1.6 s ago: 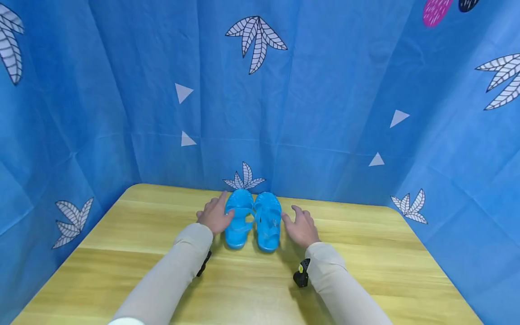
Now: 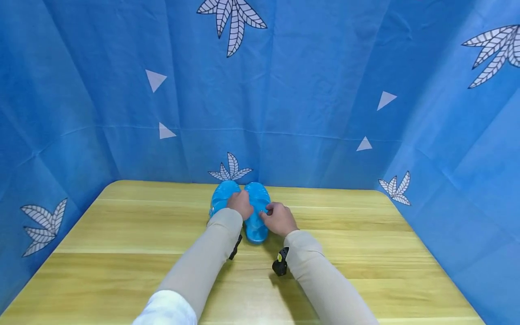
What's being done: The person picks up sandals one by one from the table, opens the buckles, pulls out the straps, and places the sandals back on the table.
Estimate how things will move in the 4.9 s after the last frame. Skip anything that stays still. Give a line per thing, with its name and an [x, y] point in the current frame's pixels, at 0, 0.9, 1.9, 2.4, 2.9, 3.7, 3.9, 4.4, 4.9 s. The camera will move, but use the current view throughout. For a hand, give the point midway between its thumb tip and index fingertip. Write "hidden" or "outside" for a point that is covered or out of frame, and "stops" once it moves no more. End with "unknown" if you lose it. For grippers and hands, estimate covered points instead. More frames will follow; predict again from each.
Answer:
blue plastic sandal: [257, 212] [257, 214] [262, 229] [263, 239] [265, 257] [264, 276] stops
left hand: [252, 202] [253, 200] [258, 216] [260, 220] [256, 243] [255, 261] [254, 259] [253, 255] [264, 253]
right hand: [264, 210] [265, 211] [271, 226] [272, 236] [274, 254] [274, 277] [273, 277] [273, 279] [277, 281]

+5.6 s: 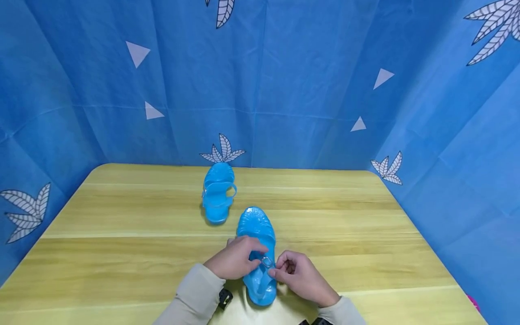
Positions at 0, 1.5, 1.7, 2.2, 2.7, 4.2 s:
left hand: [266, 255] [271, 260] [270, 261] stops

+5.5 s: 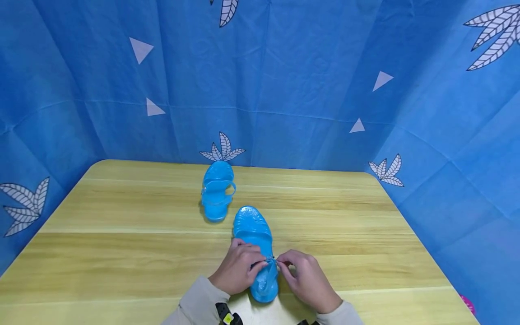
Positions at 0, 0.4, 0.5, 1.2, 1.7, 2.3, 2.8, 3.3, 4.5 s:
right hand: [278, 262] [278, 262] [278, 262] [277, 262] [276, 261] [275, 259] [272, 257] [270, 253] [270, 247]

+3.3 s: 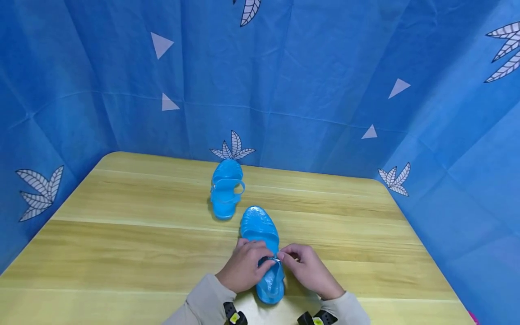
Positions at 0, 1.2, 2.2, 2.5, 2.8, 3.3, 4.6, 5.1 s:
left hand: [278, 260] [281, 257] [277, 253] [276, 254] [274, 254] [274, 253] [269, 247] [267, 246]

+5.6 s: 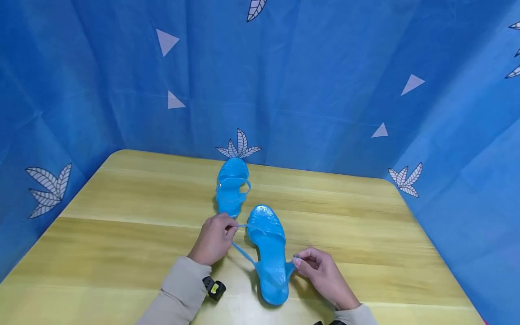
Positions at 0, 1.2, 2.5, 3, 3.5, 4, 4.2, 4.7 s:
blue plastic sandal: [270, 255] [270, 255] [270, 254] [275, 234] [280, 207] [282, 195] stops
left hand: [244, 229] [270, 236] [267, 260] [272, 237] [276, 207] [278, 193] [277, 194] [272, 194]
right hand: [292, 258] [284, 255] [282, 262] [286, 242] [291, 213] [292, 201] [291, 200] [292, 191]

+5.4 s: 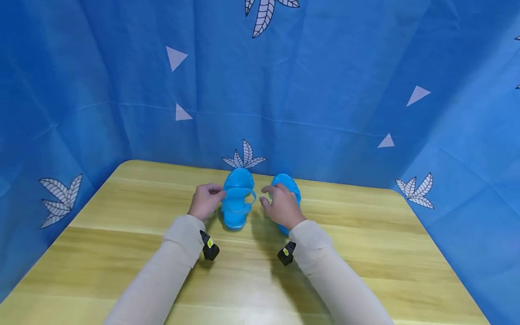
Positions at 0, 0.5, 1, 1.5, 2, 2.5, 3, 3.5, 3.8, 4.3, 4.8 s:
blue plastic sandal: [237, 199] [236, 200] [237, 203] [240, 221] [250, 255] [257, 275] stops
left hand: [227, 188] [232, 197] [231, 203] [233, 219] [243, 255] [251, 278] [249, 280] [249, 279] [240, 288] stops
right hand: [263, 194] [250, 189] [248, 190] [250, 205] [262, 243] [271, 267] [270, 267] [243, 267] [237, 279] [242, 287] [243, 280]

